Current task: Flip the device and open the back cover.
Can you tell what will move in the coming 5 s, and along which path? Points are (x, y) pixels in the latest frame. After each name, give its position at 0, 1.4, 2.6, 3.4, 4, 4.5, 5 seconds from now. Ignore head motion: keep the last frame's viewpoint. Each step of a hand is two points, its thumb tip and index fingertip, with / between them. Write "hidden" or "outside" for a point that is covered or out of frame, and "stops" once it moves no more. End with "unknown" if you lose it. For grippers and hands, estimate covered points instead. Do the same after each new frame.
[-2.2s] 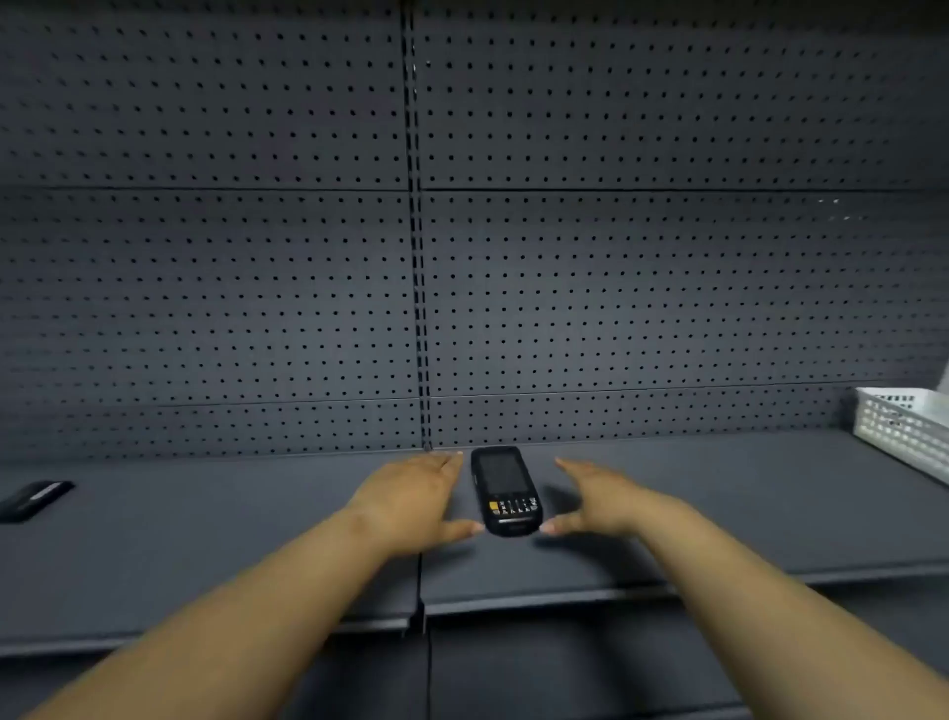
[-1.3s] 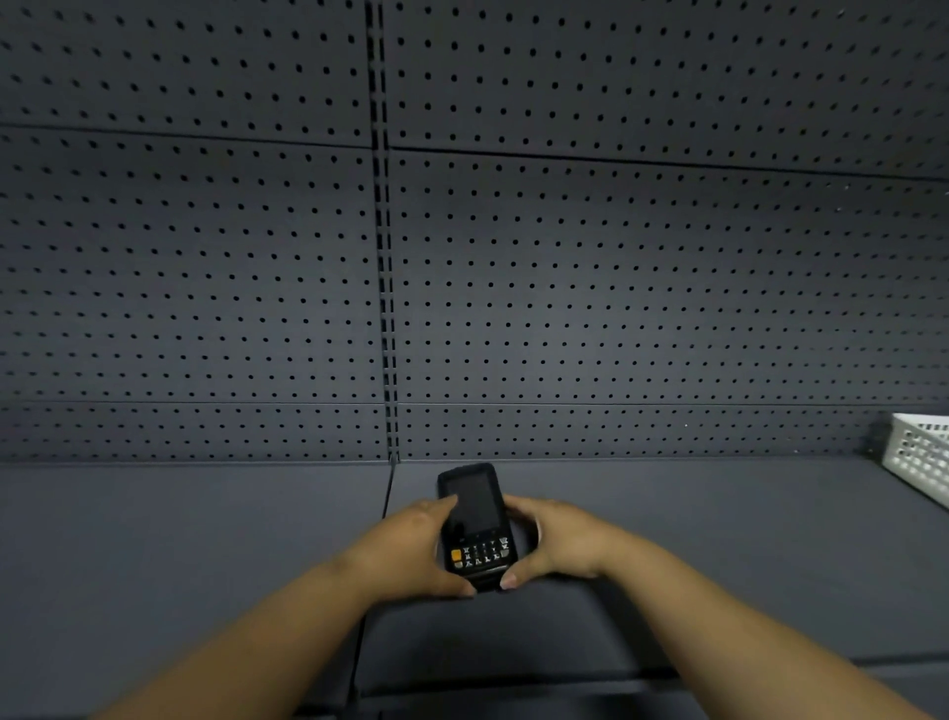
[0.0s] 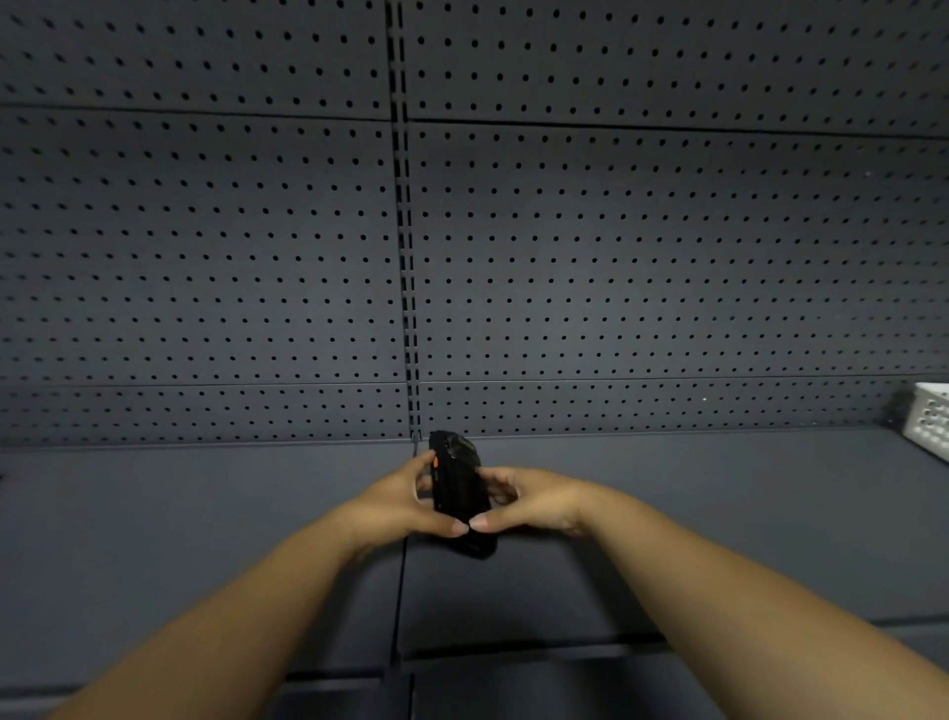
left hand: (464, 540)/(443, 453) (464, 550)/(449, 456) (467, 548)/(446, 462) (441, 462)/(447, 460) (429, 458)/(443, 454) (434, 454)/(433, 458) (455, 488)/(450, 449)
right hand: (463, 536)/(464, 481) (488, 463)/(489, 449) (473, 471)/(486, 456) (473, 550)/(491, 462) (476, 550)/(491, 461) (476, 551)/(491, 461) (476, 526)/(488, 467)

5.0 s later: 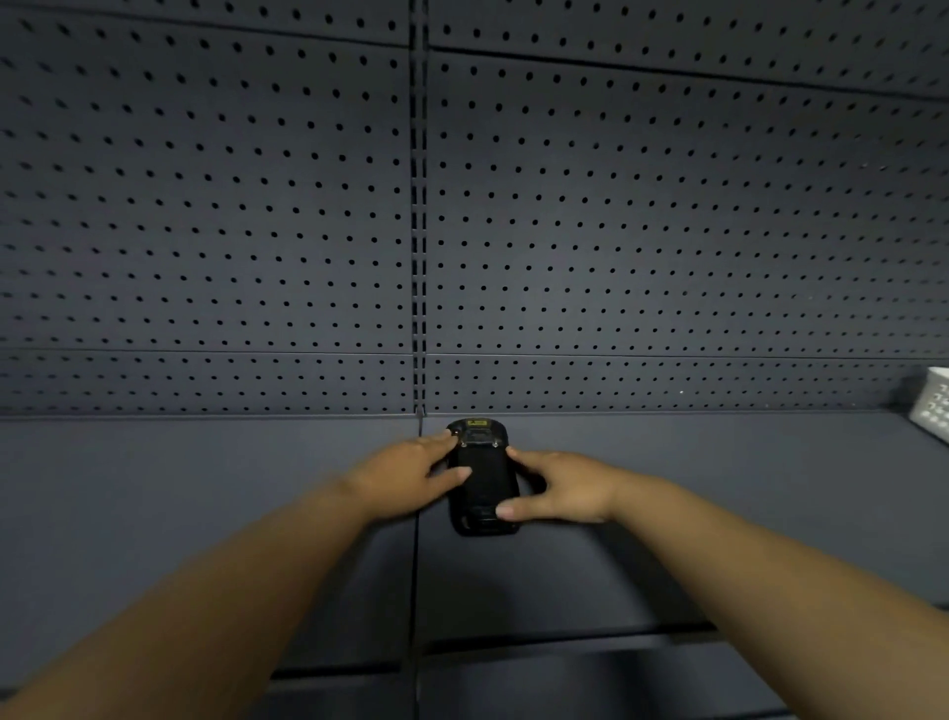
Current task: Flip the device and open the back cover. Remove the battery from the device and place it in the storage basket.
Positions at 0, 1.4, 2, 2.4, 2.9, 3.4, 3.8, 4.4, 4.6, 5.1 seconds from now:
black back cover: (483, 480) (545, 451) (597, 490) stops
black labeled battery: hidden (483, 476) (483, 476) (482, 476) (480, 475) (481, 451) (479, 457) (536, 411) (576, 403) (720, 410)
left hand: (468, 468)/(460, 426) (485, 542)/(461, 440) (482, 540)/(455, 436) (484, 543)/(461, 439) (483, 541)/(458, 440) (483, 539)/(462, 440) (484, 536)/(472, 447) (478, 478)/(460, 434) (496, 434)/(471, 422) (653, 421)/(614, 405)
right hand: (493, 509)/(501, 446) (542, 417)/(535, 417) (585, 460)/(585, 451) (488, 494)/(488, 453) (489, 495)/(492, 463) (488, 437)/(488, 441) (446, 458)/(492, 456) (525, 404)/(555, 418) (565, 394)/(595, 391) (709, 409)/(723, 404)

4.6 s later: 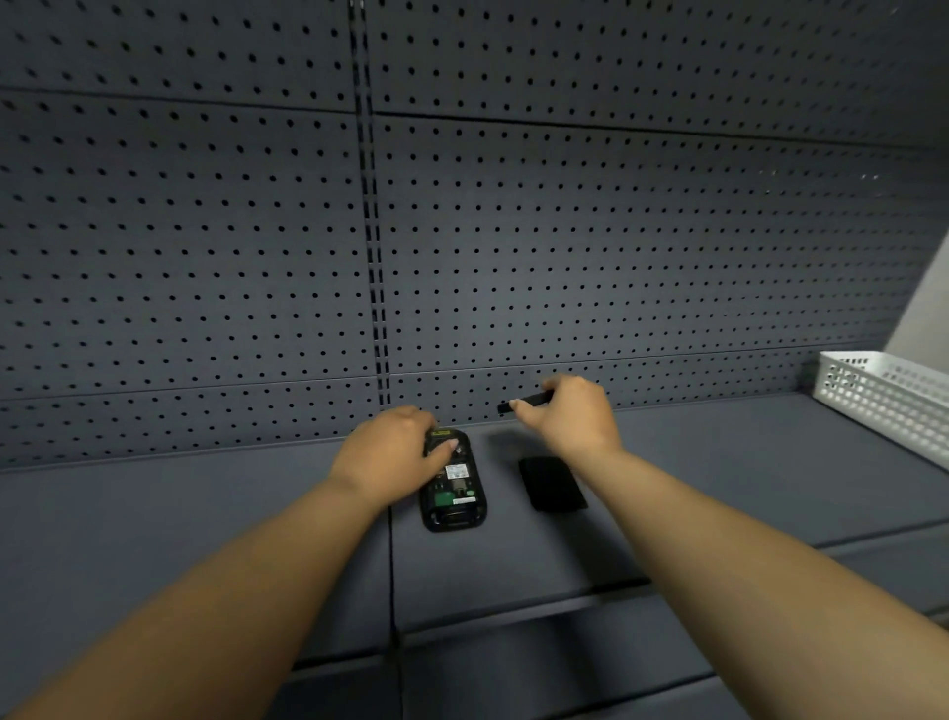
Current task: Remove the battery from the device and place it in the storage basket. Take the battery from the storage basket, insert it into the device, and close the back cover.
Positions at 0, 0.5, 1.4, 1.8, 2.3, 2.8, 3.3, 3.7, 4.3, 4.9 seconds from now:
black labeled battery: (525, 402) (645, 397) (769, 421) (816, 408) outside outside outside outside hidden hidden
left hand: (457, 435)/(434, 429) (591, 411)/(558, 402) (724, 431)/(683, 420) (759, 430)/(715, 416) (862, 411)/(811, 402) (925, 420)/(870, 412) (917, 422)/(865, 412) (916, 424)/(862, 412) (817, 430)/(769, 406) (656, 467)/(618, 439)
right hand: (513, 395)/(540, 391) (636, 396)/(648, 393) (764, 419)/(765, 403) (811, 406)/(813, 387) outside/(948, 362) outside outside outside (855, 411)/(833, 388) (701, 452)/(687, 418)

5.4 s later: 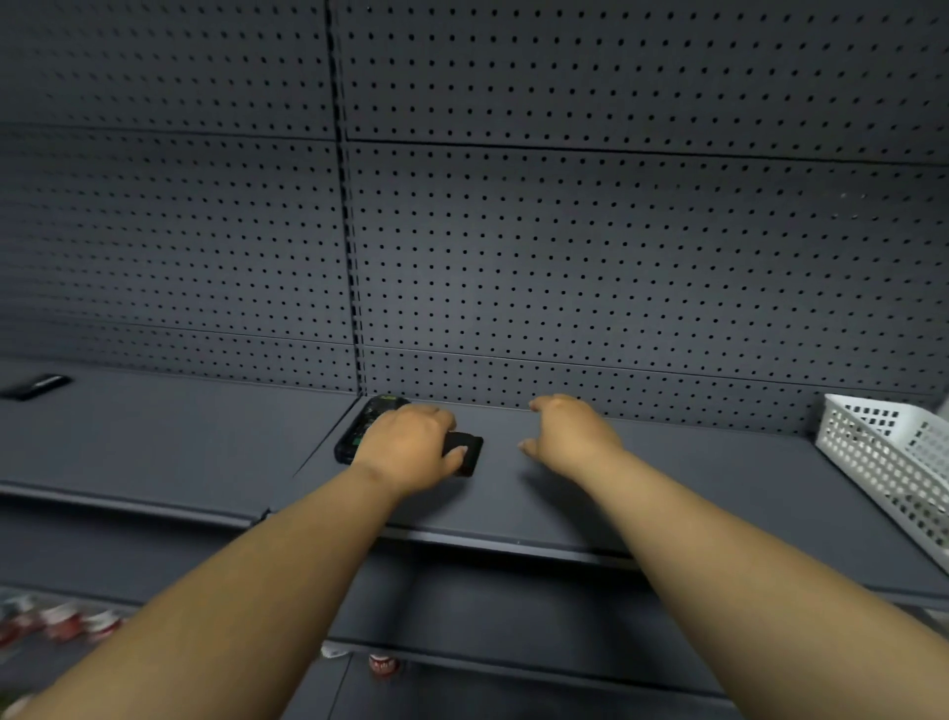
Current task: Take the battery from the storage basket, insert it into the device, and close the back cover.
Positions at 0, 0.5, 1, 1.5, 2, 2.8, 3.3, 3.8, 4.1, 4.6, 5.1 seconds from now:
black labeled battery: (36, 386) (36, 386) (36, 386) (36, 386) (36, 386) (36, 386) (36, 386) (39, 384) (46, 382) (78, 352) (162, 358)
left hand: (464, 444)/(448, 422) (390, 428)/(379, 408) (276, 406)/(282, 379) (238, 410)/(249, 383) (214, 408)/(221, 382) (72, 373)/(87, 354) (6, 378)/(9, 371) (35, 392)/(30, 381) (32, 395)/(33, 380) (63, 367)/(71, 332) (150, 375)/(154, 343)
right hand: (523, 438)/(533, 400) (456, 428)/(468, 388) (331, 416)/(360, 384) (291, 416)/(323, 381) (272, 413)/(299, 373) (118, 377)/(156, 348) (49, 391)/(98, 364) (63, 396)/(110, 370) (64, 384)/(105, 366) (101, 359)/(140, 357) (197, 372)/(228, 368)

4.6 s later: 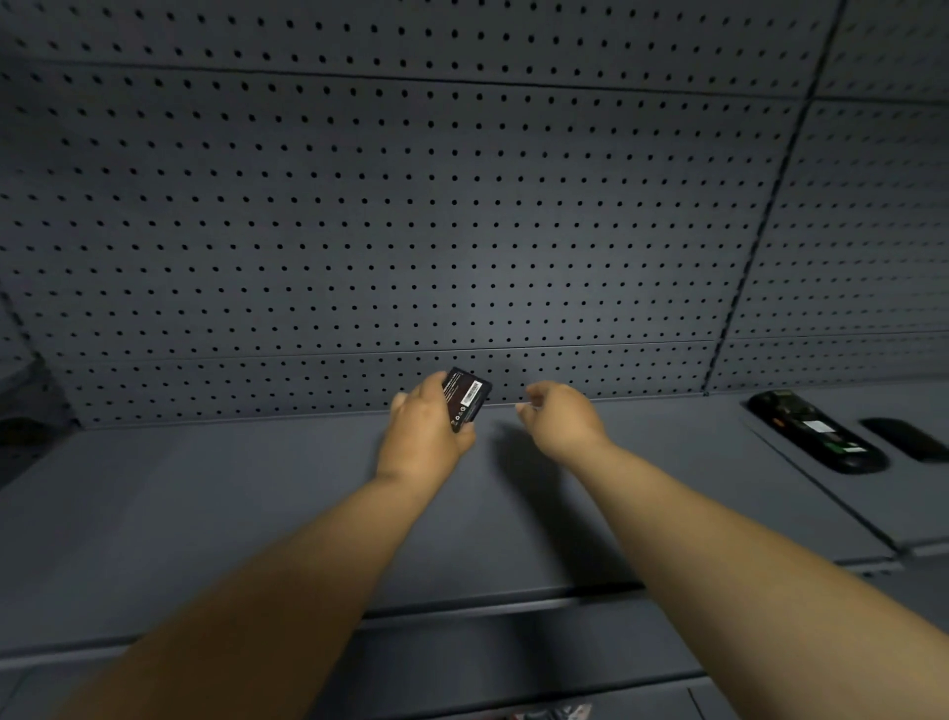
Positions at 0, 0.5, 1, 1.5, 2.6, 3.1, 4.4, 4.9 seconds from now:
black labeled battery: (463, 398) (589, 389) (704, 409) (733, 416) (899, 389) (944, 392) (847, 430) (833, 426)
left hand: (467, 421)/(439, 373) (599, 413)/(564, 372) (721, 434)/(670, 391) (747, 441)/(699, 394) (916, 410)/(864, 364) outside/(909, 362) (824, 420)/(839, 424) (850, 437)/(799, 409)
right hand: (519, 402)/(530, 391) (673, 400)/(670, 389) (803, 414)/(784, 391) (837, 424)/(815, 398) (923, 384)/(901, 410) outside/(925, 379) (843, 419)/(856, 423) (853, 446)/(822, 421)

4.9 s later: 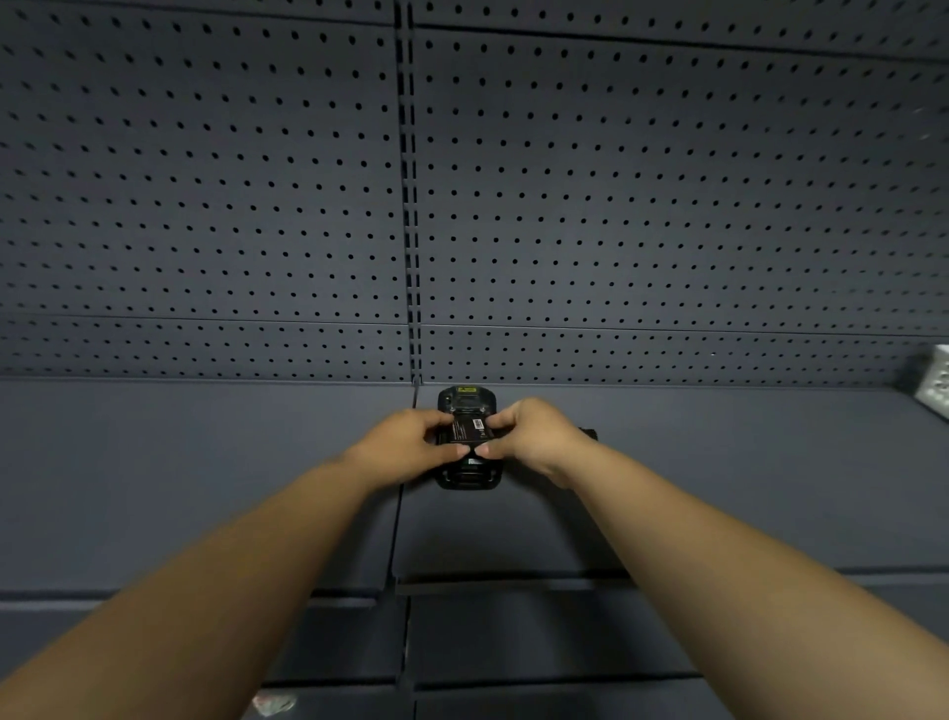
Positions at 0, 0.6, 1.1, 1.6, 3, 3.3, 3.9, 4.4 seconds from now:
black back cover: (590, 435) (590, 435) (590, 435) (590, 435) (475, 421) (473, 434) (471, 439) (469, 442)
left hand: (466, 447)/(453, 410) (455, 444)/(461, 423) (454, 453)/(461, 441) (458, 445)/(443, 456) (453, 479)/(456, 401) (451, 479)/(460, 406) (452, 479)/(469, 424) (451, 482)/(468, 433)
right hand: (472, 457)/(485, 425) (477, 453)/(482, 433) (479, 455)/(482, 445) (504, 436)/(512, 418) (475, 395)/(470, 387) (477, 413)/(475, 395) (477, 422)/(479, 407) (475, 423)/(478, 398)

